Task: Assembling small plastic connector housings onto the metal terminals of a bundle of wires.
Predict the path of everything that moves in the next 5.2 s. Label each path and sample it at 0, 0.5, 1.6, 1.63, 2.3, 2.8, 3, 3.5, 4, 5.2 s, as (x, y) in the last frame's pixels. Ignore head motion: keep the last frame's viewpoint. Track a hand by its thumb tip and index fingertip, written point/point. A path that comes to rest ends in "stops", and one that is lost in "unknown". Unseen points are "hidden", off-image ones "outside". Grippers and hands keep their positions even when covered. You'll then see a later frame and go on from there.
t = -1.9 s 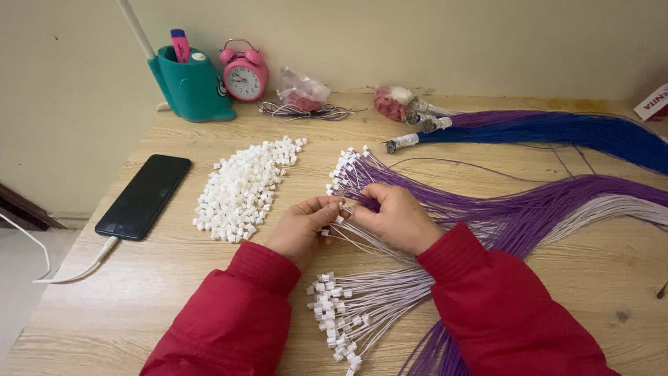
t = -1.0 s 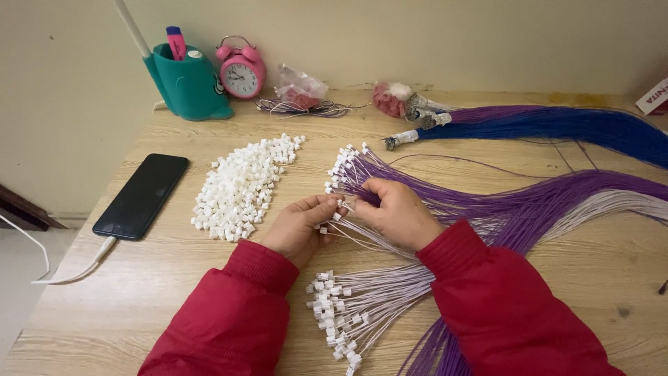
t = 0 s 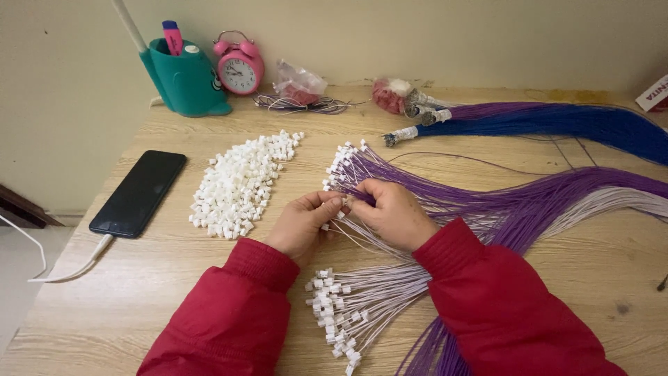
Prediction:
right hand: (353, 206)/(354, 201) (370, 173)/(362, 173) (356, 215)/(355, 208) (357, 214)/(356, 208) (362, 201)/(369, 201) (366, 199)/(367, 201) (365, 198)/(366, 198) (355, 200)/(355, 203) stops

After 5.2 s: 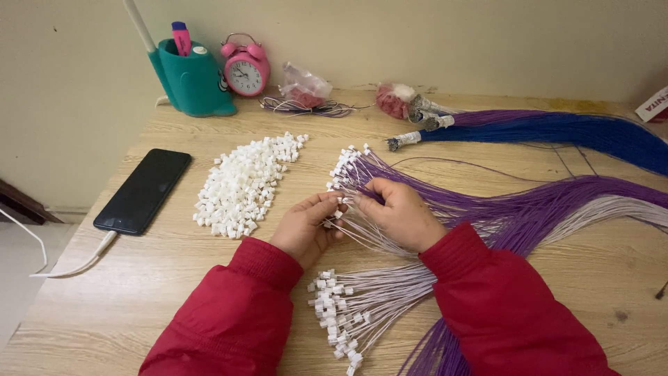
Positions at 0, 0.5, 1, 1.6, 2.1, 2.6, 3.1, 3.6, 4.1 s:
left hand: (338, 199)/(342, 197) (339, 197)/(345, 197) (338, 198)/(344, 197) (340, 198)/(345, 198) (342, 199)/(346, 197) (339, 197)/(340, 197) (343, 198)/(344, 193) (343, 199)/(345, 200) (347, 210)/(346, 198)
right hand: (359, 202)/(360, 202) (358, 203)/(360, 202) (358, 202)/(359, 200) (356, 206)/(358, 202) (356, 201)/(352, 200) (360, 188)/(361, 188) (355, 199)/(356, 212) (355, 204)/(355, 199) (362, 200)/(359, 199)

